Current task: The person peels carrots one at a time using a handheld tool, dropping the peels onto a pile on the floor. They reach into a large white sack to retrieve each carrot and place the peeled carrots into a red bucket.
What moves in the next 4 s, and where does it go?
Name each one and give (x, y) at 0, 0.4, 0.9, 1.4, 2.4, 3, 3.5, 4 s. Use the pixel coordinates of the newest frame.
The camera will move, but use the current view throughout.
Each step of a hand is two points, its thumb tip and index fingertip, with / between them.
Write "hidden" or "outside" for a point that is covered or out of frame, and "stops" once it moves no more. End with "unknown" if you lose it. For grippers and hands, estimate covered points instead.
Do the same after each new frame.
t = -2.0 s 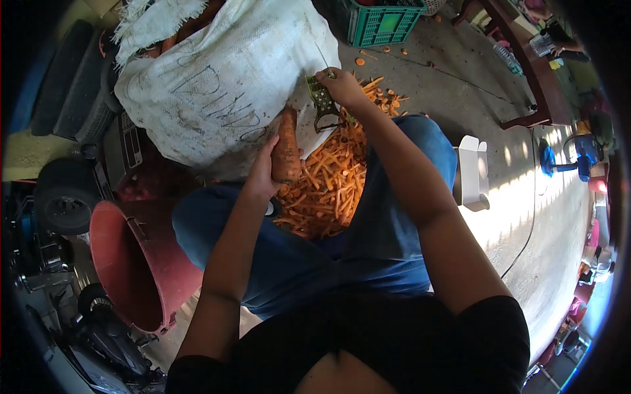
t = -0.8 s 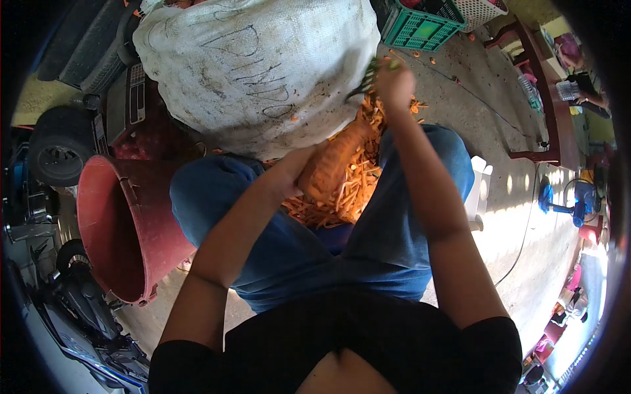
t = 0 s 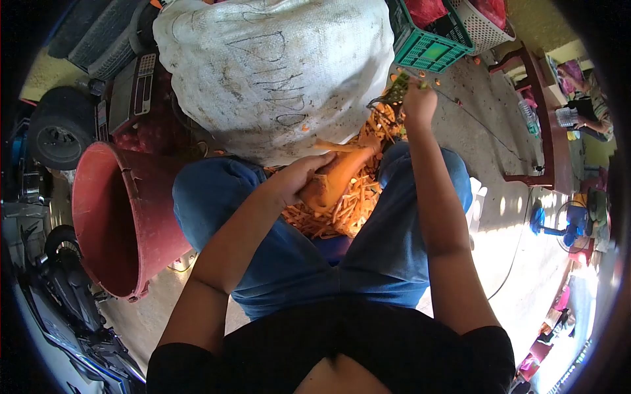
large carrot: (337, 177) (321, 165) (326, 158) (333, 171) (326, 163) (320, 149) (321, 162) (324, 148)
green peeler and small knife: (396, 92) (322, 136) (386, 90) (393, 89) (327, 131) (362, 100) (324, 129) (370, 98)
left hand: (328, 155)/(341, 167) (311, 130)/(330, 134) (323, 136)/(336, 153) (322, 145)/(338, 161) (315, 127)/(335, 132) (314, 126)/(334, 137) (313, 125)/(331, 132) (317, 128)/(338, 143)
right hand: (408, 79)/(409, 82) (332, 103)/(335, 103) (406, 73)/(399, 77) (411, 76)/(413, 84) (338, 97)/(340, 105) (383, 73)/(374, 76) (334, 95)/(337, 100) (384, 78)/(380, 84)

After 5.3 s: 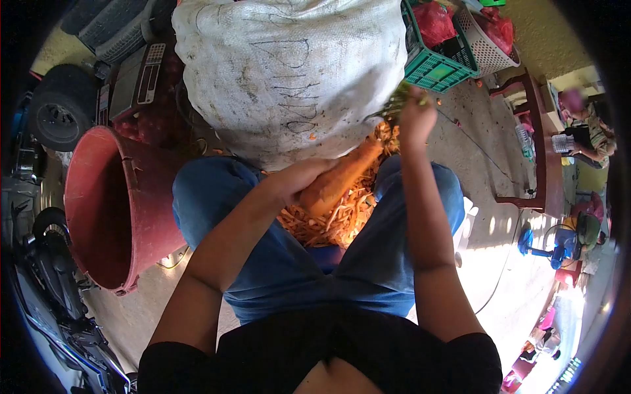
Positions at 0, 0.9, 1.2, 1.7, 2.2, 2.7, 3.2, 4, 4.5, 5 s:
large carrot: (338, 180) (329, 161) (325, 176) (332, 163) (343, 190) (330, 160) (326, 155) (335, 182) (322, 169) (330, 167)
green peeler and small knife: (395, 102) (414, 110) (329, 145) (387, 112) (406, 104) (397, 111) (389, 118) (403, 103) (332, 144) (411, 108)
left hand: (335, 158)/(349, 173) (329, 142)/(344, 157) (319, 138)/(336, 141) (326, 139)/(341, 146) (343, 168)/(357, 173) (341, 153)/(341, 144) (324, 133)/(330, 140) (340, 156)/(351, 176) (320, 133)/(339, 145) (329, 143)/(344, 160)
right hand: (415, 88)/(409, 92) (435, 94)/(428, 97) (340, 116)/(341, 118) (407, 92)/(399, 97) (426, 92)/(427, 96) (413, 89)/(408, 91) (398, 95)/(400, 97) (419, 90)/(424, 97) (343, 116)/(344, 119) (429, 90)/(429, 93)

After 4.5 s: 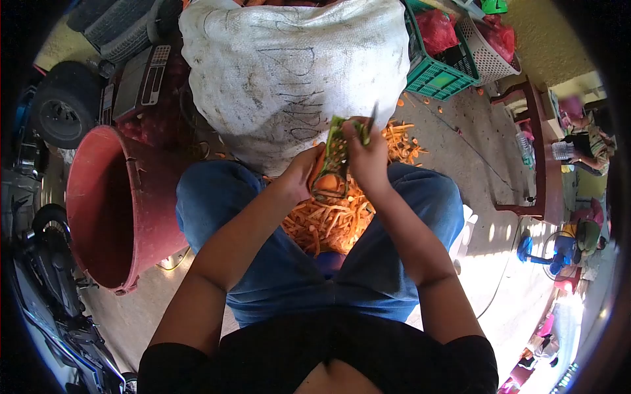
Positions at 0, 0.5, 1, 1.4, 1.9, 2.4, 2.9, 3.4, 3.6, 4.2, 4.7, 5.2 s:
large carrot: (324, 175) (333, 174) (320, 145) (326, 147) (330, 165) (313, 136) (333, 138) (317, 133) (326, 136) (342, 177) (329, 142) (331, 137)
green peeler and small knife: (335, 152) (413, 117) (363, 152) (355, 161) (358, 187) (345, 173) (368, 153) (352, 162) (353, 164) (351, 144) (361, 158) (356, 163)
left hand: (323, 140)/(341, 152) (332, 151)/(347, 168) (330, 154)/(326, 135) (337, 157)/(331, 144) (350, 175)/(342, 168) (319, 134)/(313, 121) (309, 152)/(309, 133) (318, 156)/(317, 126) (325, 154)/(325, 127) (344, 196)/(353, 169) (331, 160)/(334, 130) (331, 155)/(329, 130)
right hand: (347, 124)/(347, 127) (430, 99)/(431, 102) (365, 133)/(369, 125) (352, 146)/(357, 136) (334, 161)/(340, 155) (334, 138)/(325, 137) (364, 118)/(356, 120) (352, 143)/(356, 132) (352, 144)/(355, 131) (353, 139)/(358, 132) (352, 132)/(356, 131) (355, 147)/(360, 133)

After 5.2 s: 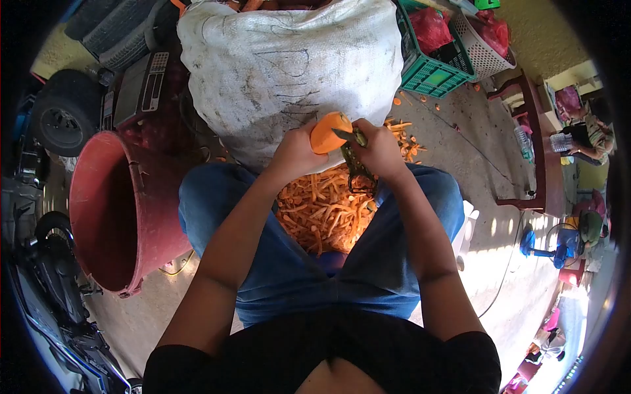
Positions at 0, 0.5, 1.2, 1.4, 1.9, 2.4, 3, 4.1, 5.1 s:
large carrot: (328, 135) (330, 139) (347, 173) (340, 169) (104, 174) hidden hidden hidden hidden
green peeler and small knife: (353, 160) (354, 165) (354, 197) (351, 192) (350, 175) (357, 176) (376, 155) (378, 142) (377, 143)
left hand: (329, 153)/(326, 129) (330, 160)/(331, 136) (339, 197)/(351, 176) (336, 193)/(344, 167) (114, 179)/(97, 181) (130, 196)/(129, 197) (262, 4)/(264, 5) (291, 5)/(291, 2) outside
right hand: (351, 144)/(356, 130) (350, 140)/(356, 129) (336, 160)/(337, 156) (330, 163)/(331, 159) (339, 158)/(344, 153) (351, 159)/(355, 151) (374, 137)/(378, 134) (378, 126)/(382, 123) (377, 124)/(380, 122)

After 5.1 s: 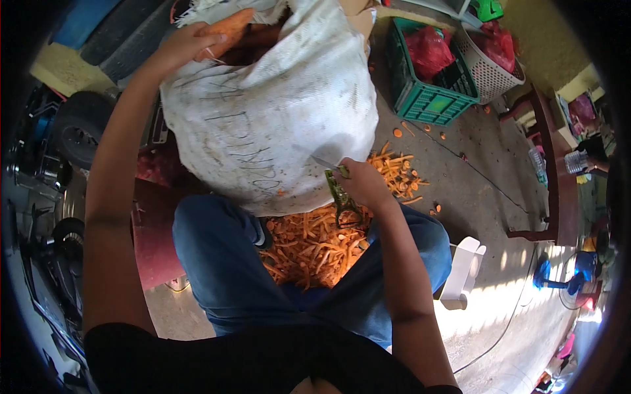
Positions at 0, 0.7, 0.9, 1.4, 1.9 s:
green peeler and small knife: (339, 193) (346, 184) (317, 191) (313, 184) (295, 192)
carrot: (224, 33) (297, 206) (292, 211) (303, 215) (298, 215)
left hand: (219, 39)/(213, 33) (291, 190)/(307, 198) (291, 191)/(307, 197) (296, 192)/(311, 198) (286, 186)/(304, 192)
right hand: (338, 174)/(345, 170) (357, 159)/(354, 160) (327, 162)/(323, 167) (326, 155)/(327, 158) (306, 161)/(306, 166)

